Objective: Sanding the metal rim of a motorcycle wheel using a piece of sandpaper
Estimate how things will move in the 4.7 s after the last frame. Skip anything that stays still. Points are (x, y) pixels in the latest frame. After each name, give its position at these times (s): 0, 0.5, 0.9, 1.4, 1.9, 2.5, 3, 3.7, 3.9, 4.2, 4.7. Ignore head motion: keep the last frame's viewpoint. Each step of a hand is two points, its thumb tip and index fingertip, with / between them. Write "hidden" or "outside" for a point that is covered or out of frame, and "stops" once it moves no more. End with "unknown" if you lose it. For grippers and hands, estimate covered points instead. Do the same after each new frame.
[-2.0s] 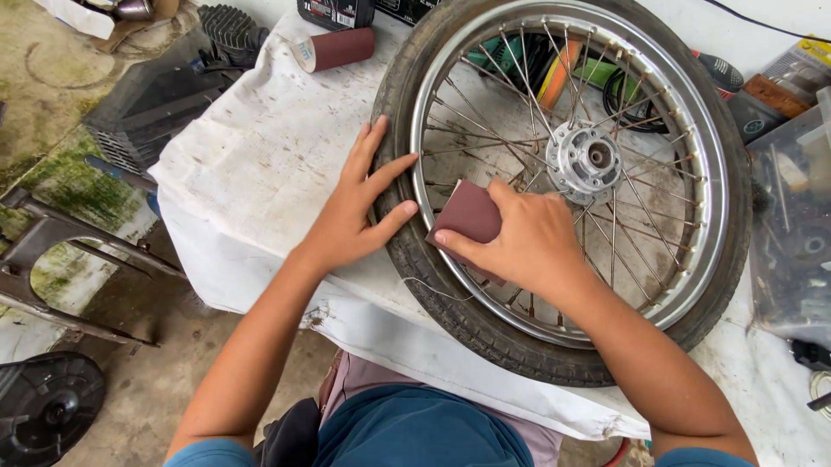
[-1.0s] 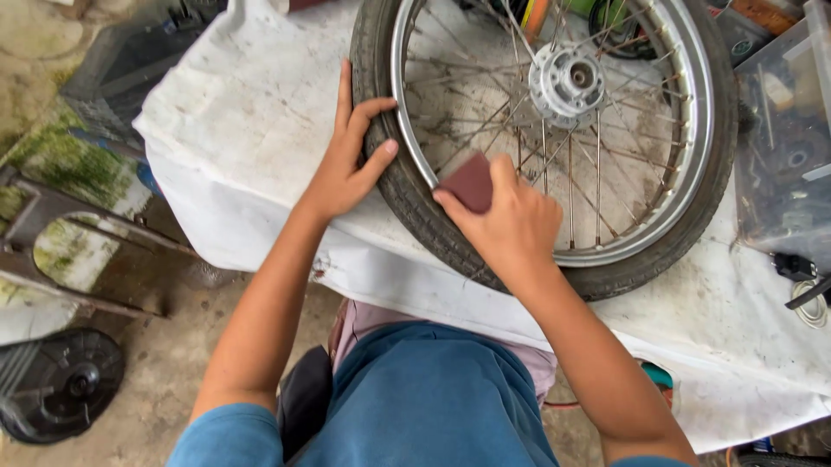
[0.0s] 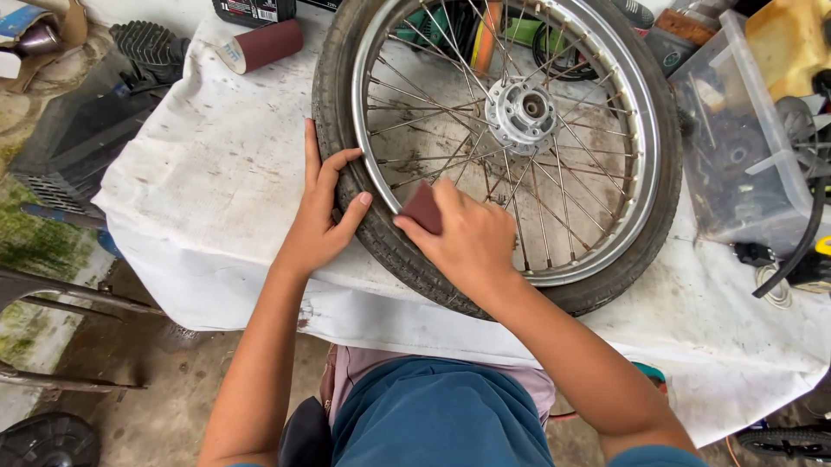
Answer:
folded maroon sandpaper sheet: (421, 209) (408, 187) (419, 189) (436, 209) (413, 222) (497, 258) (441, 218) (467, 242) (432, 215) (457, 242) (470, 245)
right hand: (398, 223)/(440, 207) (385, 202)/(428, 183) (390, 206)/(441, 175) (406, 229)/(456, 191) (408, 230)/(437, 237) (472, 278)/(519, 253) (414, 239)/(453, 180) (451, 251)/(463, 216) (407, 229)/(411, 211) (436, 247)/(437, 230) (446, 253)/(445, 233)

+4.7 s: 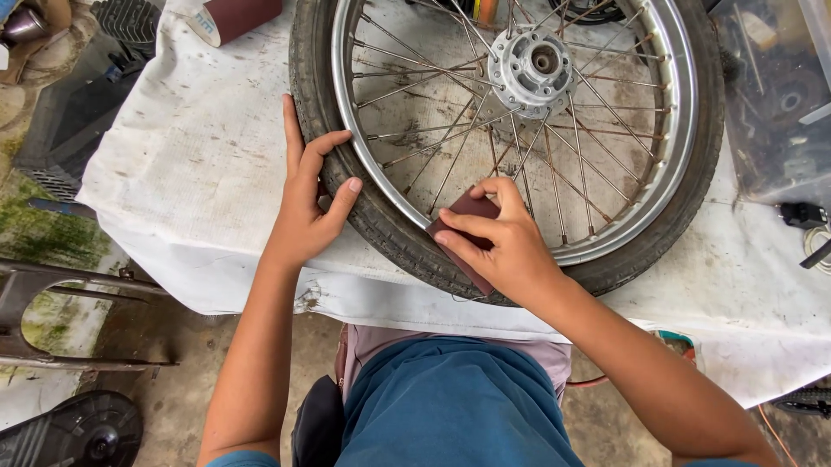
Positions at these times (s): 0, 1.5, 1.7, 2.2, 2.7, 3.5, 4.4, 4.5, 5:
folded maroon sandpaper sheet: (467, 226) (434, 203) (380, 167) (395, 183) (445, 210) (418, 202) (497, 248) (465, 233) (491, 250)
right hand: (441, 235)/(440, 214) (410, 222)/(414, 191) (359, 176)/(365, 147) (373, 188)/(381, 163) (419, 221)/(427, 194) (393, 211)/(401, 186) (469, 256)/(472, 233) (441, 244)/(442, 221) (467, 255)/(467, 234)

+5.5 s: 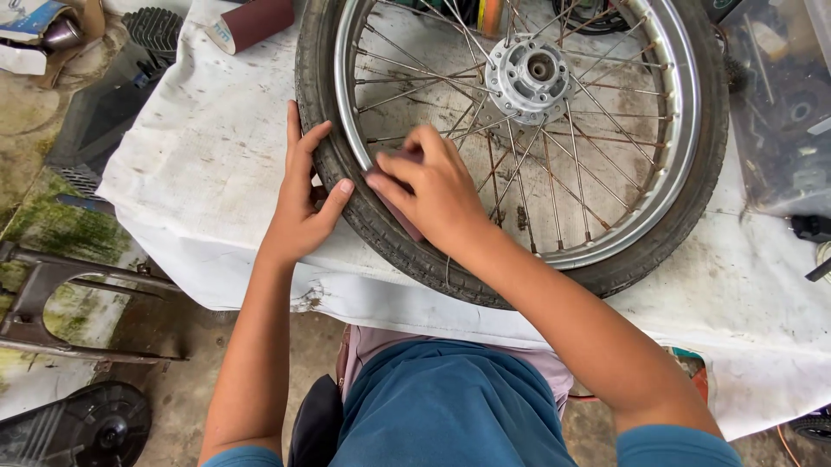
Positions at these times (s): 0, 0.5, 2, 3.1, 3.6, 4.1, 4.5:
folded maroon sandpaper sheet: (397, 185) (387, 175) (473, 233) (516, 240) (506, 238) (478, 228) (444, 211)
right hand: (373, 181)/(379, 162) (361, 167)/(371, 149) (447, 246)/(448, 226) (491, 259)/(492, 237) (485, 261)/(479, 247) (459, 253)/(454, 240) (422, 241)/(421, 227)

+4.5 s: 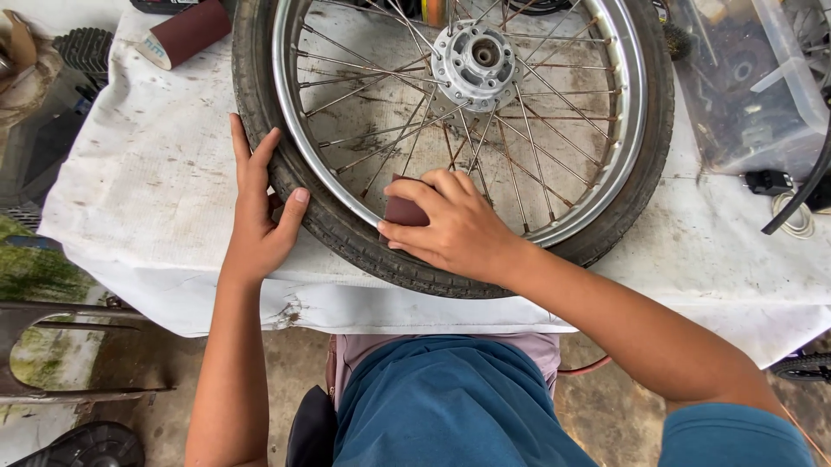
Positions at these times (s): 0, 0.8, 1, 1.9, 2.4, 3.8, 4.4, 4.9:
folded maroon sandpaper sheet: (406, 211) (452, 218) (403, 209) (424, 206) (441, 218) (431, 217) (415, 212) (409, 206)
left hand: (299, 186)/(276, 130) (303, 186)/(281, 130) (298, 187)/(276, 132) (300, 184)/(282, 134) (302, 186)/(283, 135) (297, 185)/(288, 141) (297, 186)/(292, 147) (301, 186)/(298, 152)
right hand: (388, 244)/(385, 230) (432, 248)/(425, 235) (383, 241)/(377, 226) (405, 237)/(400, 225) (423, 251)/(416, 235) (413, 255)/(407, 239) (398, 250)/(389, 235) (390, 240)/(382, 226)

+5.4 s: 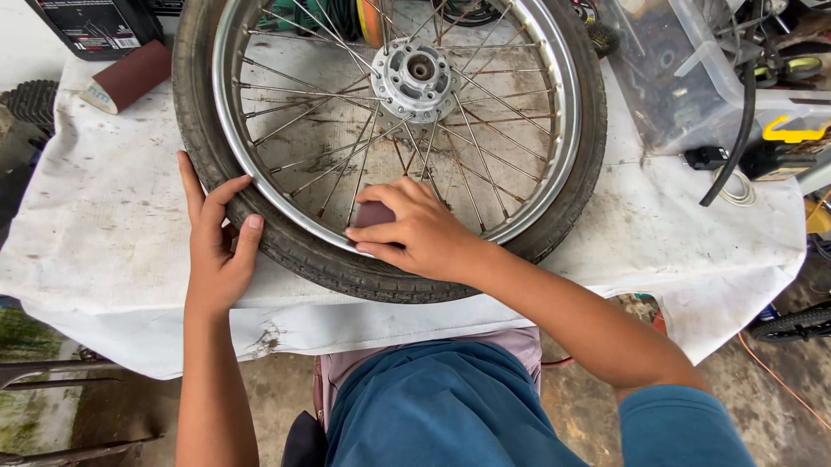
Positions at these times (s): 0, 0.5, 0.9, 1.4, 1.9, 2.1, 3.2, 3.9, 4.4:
folded maroon sandpaper sheet: (374, 217) (393, 220) (479, 223) (457, 232) (396, 231) (443, 237) (494, 226) (445, 250) (442, 267)
left hand: (256, 215)/(249, 183) (258, 214)/(251, 181) (256, 210)/(250, 179) (365, 215)/(373, 199) (413, 261)/(397, 180) (438, 253)/(451, 175) (510, 243)/(492, 235) (421, 270)/(465, 198) (443, 265)/(419, 265)
right hand: (360, 249)/(353, 238) (381, 255)/(373, 242) (464, 256)/(453, 244) (446, 272)/(427, 257) (389, 273)/(377, 237) (444, 281)/(448, 196) (608, 109)/(605, 133) (601, 108)/(599, 131) (600, 108)/(601, 133)

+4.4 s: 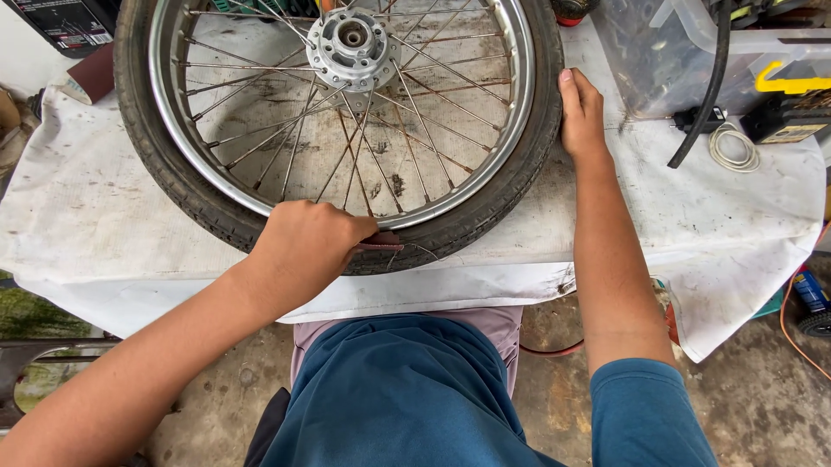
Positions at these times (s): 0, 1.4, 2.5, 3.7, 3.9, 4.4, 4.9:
folded maroon sandpaper sheet: (379, 241) (483, 210) (426, 237) (468, 219) (445, 201) (371, 257) (404, 93)
left hand: (379, 239)/(356, 239) (443, 209)/(449, 215) (379, 231)/(385, 247) (430, 224)/(435, 227) (442, 210)/(424, 211) (320, 269)/(367, 248) (418, 98)/(421, 54)
right hand: (565, 72)/(570, 100) (566, 72)/(573, 104) (563, 74)/(566, 105) (570, 67)/(581, 101) (575, 64)/(579, 99) (564, 75)/(566, 104) (443, 83)/(436, 42)

